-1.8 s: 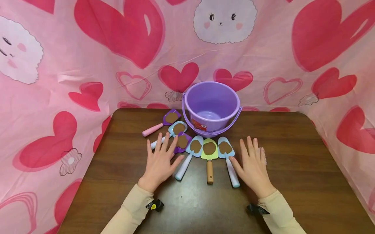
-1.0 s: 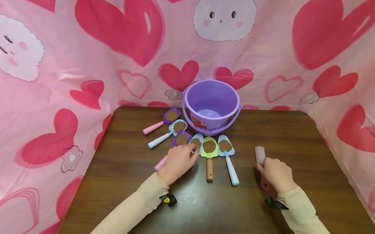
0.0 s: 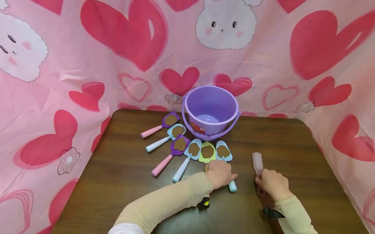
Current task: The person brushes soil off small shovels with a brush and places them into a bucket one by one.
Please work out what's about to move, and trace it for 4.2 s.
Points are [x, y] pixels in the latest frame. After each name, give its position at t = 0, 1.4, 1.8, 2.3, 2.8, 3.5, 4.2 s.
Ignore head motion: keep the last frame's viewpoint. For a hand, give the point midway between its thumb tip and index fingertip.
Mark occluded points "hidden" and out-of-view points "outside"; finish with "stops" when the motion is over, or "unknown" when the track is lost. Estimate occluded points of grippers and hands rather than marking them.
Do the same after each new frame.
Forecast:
light blue shovel: [225, 160] [223, 162] [219, 157] stops
pink scrubbing brush: [259, 170] [260, 165] [245, 158] [234, 163] [236, 162] stops
brown soil clump: [223, 151] [231, 161] [227, 155] hidden hidden hidden hidden
left hand: [232, 178] [214, 167] [211, 163] [211, 161] [213, 162] stops
right hand: [262, 183] [264, 177] [248, 163] [238, 170] [240, 170] stops

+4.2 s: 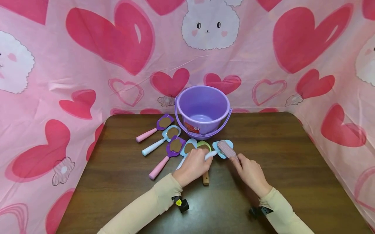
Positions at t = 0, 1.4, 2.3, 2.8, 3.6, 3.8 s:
brown soil clump: hidden hidden [223, 150] [223, 144] [227, 143] hidden

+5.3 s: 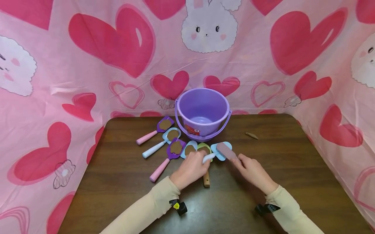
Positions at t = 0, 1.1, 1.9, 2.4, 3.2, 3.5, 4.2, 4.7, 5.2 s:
light blue shovel: [213, 155] [214, 153] [214, 154] [215, 155] [216, 154] [215, 156] [198, 138] [196, 133] [196, 115]
pink scrubbing brush: [231, 157] [239, 160] [239, 159] [239, 159] [239, 159] [241, 160] [238, 160] [235, 162] [236, 163]
left hand: [209, 162] [208, 160] [208, 163] [208, 164] [209, 164] [207, 164] [190, 144] [187, 137] [188, 117]

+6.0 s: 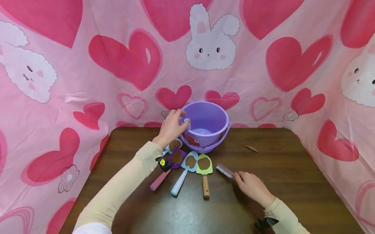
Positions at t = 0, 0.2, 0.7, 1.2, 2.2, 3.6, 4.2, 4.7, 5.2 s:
green shovel with wooden handle: [205, 175] [205, 175] [205, 175] [205, 175] [204, 168] [205, 165] stops
pink scrubbing brush: [232, 175] [230, 172] [227, 166] [226, 168] [225, 168] [223, 165] [227, 164] [223, 165] [221, 168]
brown soil clump: [204, 163] [204, 163] [204, 163] [204, 163] [212, 165] [215, 163] [216, 162] [218, 161] [220, 160]
left hand: [187, 119] [183, 124] [200, 169] [208, 190] [199, 176] [200, 174] stops
right hand: [235, 179] [234, 177] [231, 172] [230, 174] [228, 175] [226, 172] [229, 171] [226, 173] [226, 175]

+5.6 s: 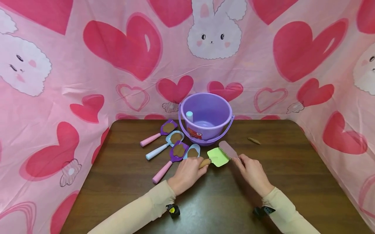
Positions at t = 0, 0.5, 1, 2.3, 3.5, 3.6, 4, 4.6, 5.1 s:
pink scrubbing brush: [233, 155] [229, 158] [225, 160] [227, 158] [242, 151] [242, 153] [235, 165] [236, 162] [239, 161]
right hand: [235, 163] [233, 166] [229, 168] [230, 165] [246, 158] [247, 158] [235, 169] [237, 168] [239, 168]

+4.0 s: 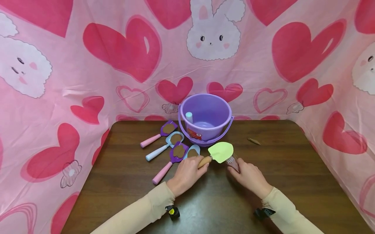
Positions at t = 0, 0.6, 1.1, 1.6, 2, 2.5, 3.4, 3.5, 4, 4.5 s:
green shovel with wooden handle: [212, 158] [211, 160] [212, 160] [214, 160] [215, 159] [214, 159] [211, 144] [207, 135] [197, 118] [195, 119]
left hand: [205, 167] [205, 169] [207, 170] [208, 169] [210, 167] [209, 167] [203, 149] [200, 141] [196, 121] [198, 119]

